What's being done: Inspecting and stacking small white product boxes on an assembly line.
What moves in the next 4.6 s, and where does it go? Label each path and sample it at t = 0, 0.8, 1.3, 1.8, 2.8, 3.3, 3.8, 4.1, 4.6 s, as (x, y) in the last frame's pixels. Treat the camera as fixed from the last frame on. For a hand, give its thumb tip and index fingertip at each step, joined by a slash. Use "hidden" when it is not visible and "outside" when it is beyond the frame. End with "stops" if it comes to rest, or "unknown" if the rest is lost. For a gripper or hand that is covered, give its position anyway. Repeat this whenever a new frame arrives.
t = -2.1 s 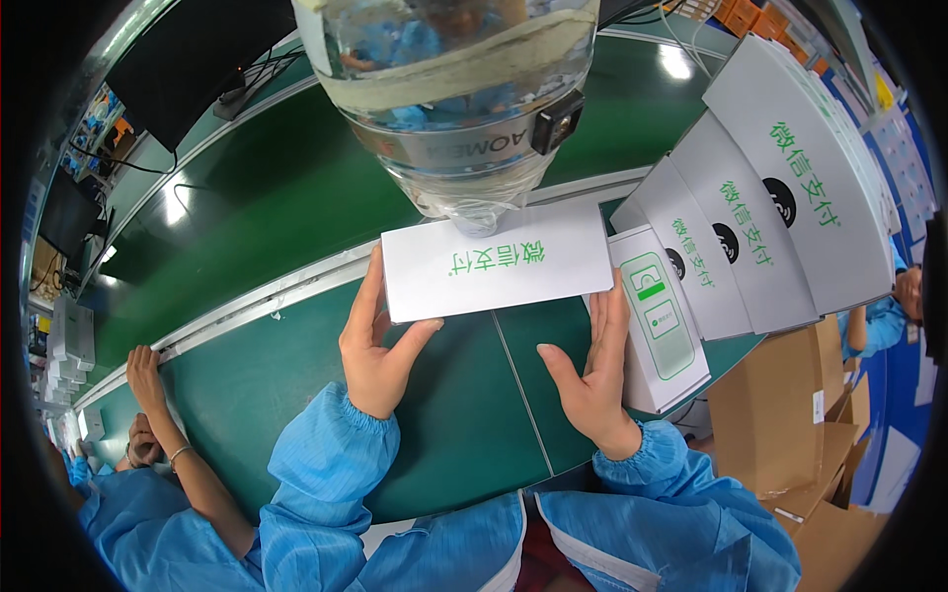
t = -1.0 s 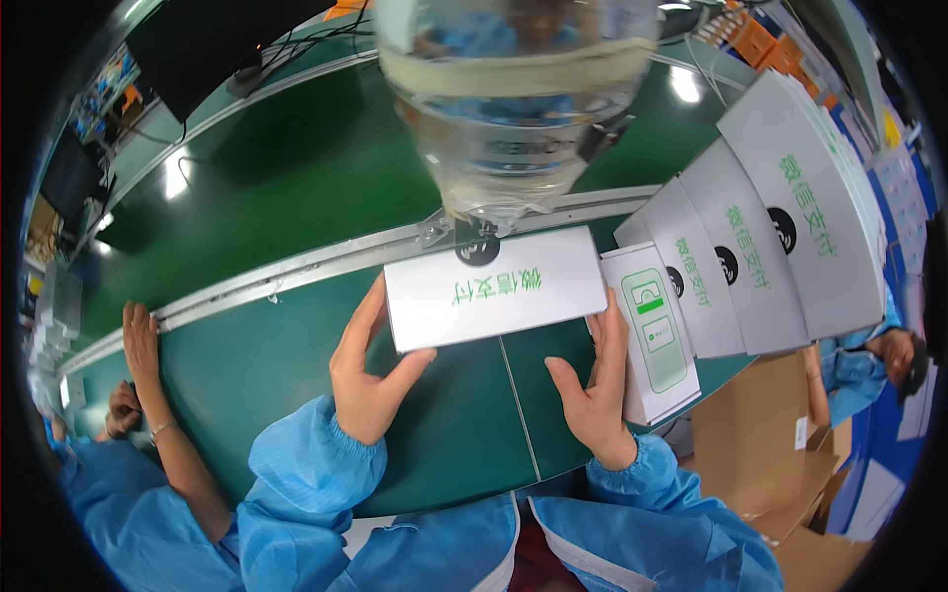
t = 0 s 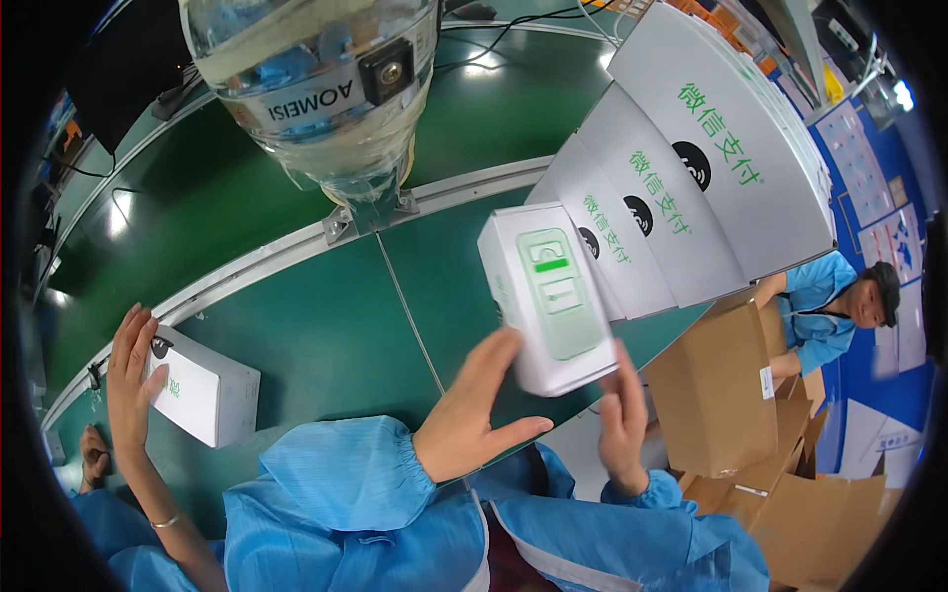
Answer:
white product box with green print: (548, 299) (475, 316) (401, 265) (410, 257) (406, 257) (406, 252) (406, 254) (404, 251) hidden
left hand: (538, 426)/(507, 332) (405, 388)/(367, 318) (345, 345)/(305, 292) (349, 331)/(309, 272) (341, 328)/(297, 270) stops
right hand: (591, 398)/(612, 345) (561, 318)/(591, 258) (480, 291)/(497, 221) (484, 273)/(505, 209) unknown

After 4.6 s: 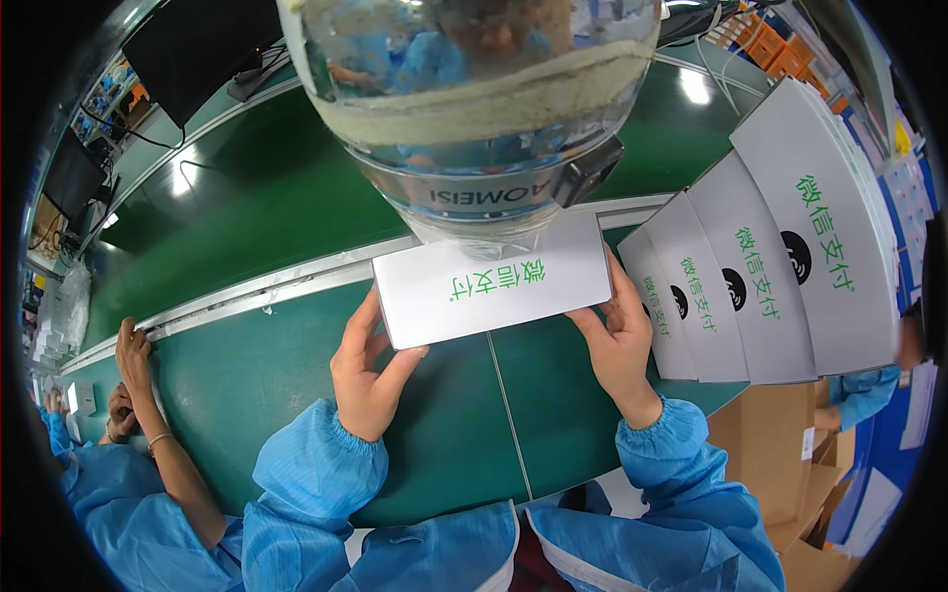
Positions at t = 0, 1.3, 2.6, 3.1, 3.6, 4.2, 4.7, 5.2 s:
white product box with green print: hidden (335, 379) (141, 419) stops
white product box with green print: (819, 234) (819, 234) (523, 372) (490, 294) (491, 289) stops

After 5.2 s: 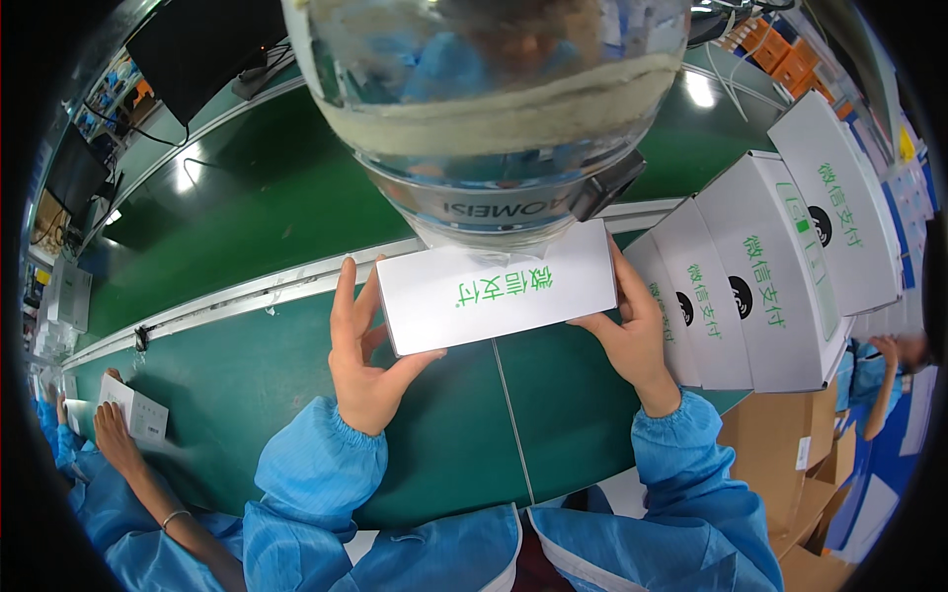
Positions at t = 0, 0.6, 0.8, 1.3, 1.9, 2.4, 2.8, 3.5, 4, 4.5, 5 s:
white product box with green print: (498, 289) (498, 289) (498, 289) (498, 289) (501, 285) (488, 364) (135, 411) stops
white product box with green print: (767, 275) (767, 275) (767, 275) (767, 275) (767, 275) (767, 275) (767, 275) (668, 317) (503, 327) (509, 284) (495, 295)
right hand: (565, 316)/(598, 233) (564, 317)/(599, 233) (564, 317)/(598, 234) (565, 316)/(600, 232) (566, 314)/(600, 231) (550, 392)/(570, 331) (580, 479)/(622, 450) (679, 468)/(747, 409) (571, 364)/(599, 285) (581, 308)/(606, 246) (572, 317)/(600, 251)

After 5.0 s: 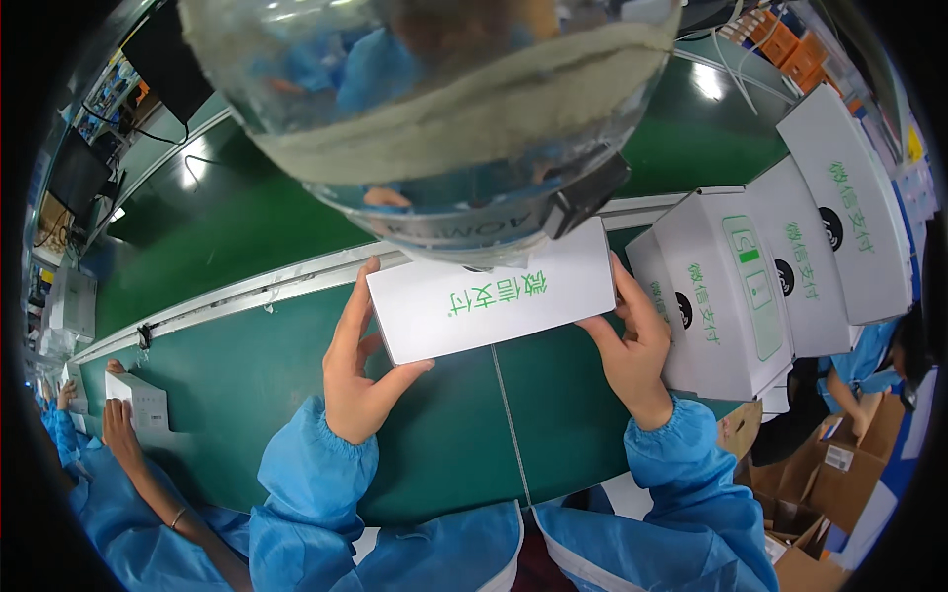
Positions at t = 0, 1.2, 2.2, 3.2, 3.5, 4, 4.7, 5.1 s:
white product box with green print: (493, 292) (499, 284) (503, 285) (501, 279) (503, 289) (502, 290) (483, 333) (169, 539)
left hand: (423, 362)/(369, 269) (427, 355)/(369, 260) (428, 351)/(351, 251) unknown
right hand: (573, 314)/(602, 246) (578, 307)/(609, 243) (579, 303)/(608, 240) (580, 301)/(609, 241) (579, 300)/(609, 239) (579, 299)/(608, 239) (559, 390)/(584, 336) (723, 396)/(773, 361)

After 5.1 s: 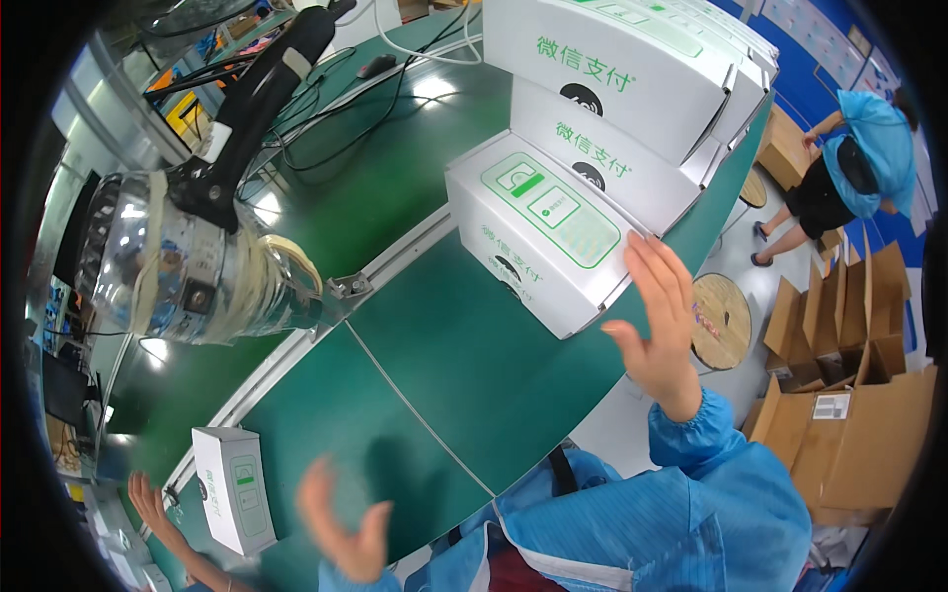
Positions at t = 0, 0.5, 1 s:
white product box with green print: (541, 229) (510, 261) (379, 366)
left hand: (385, 505)/(320, 466) (503, 342)/(454, 282) (369, 443)/(297, 396)
right hand: (601, 319)/(630, 257) (554, 379)/(575, 326) (448, 367)/(440, 299)

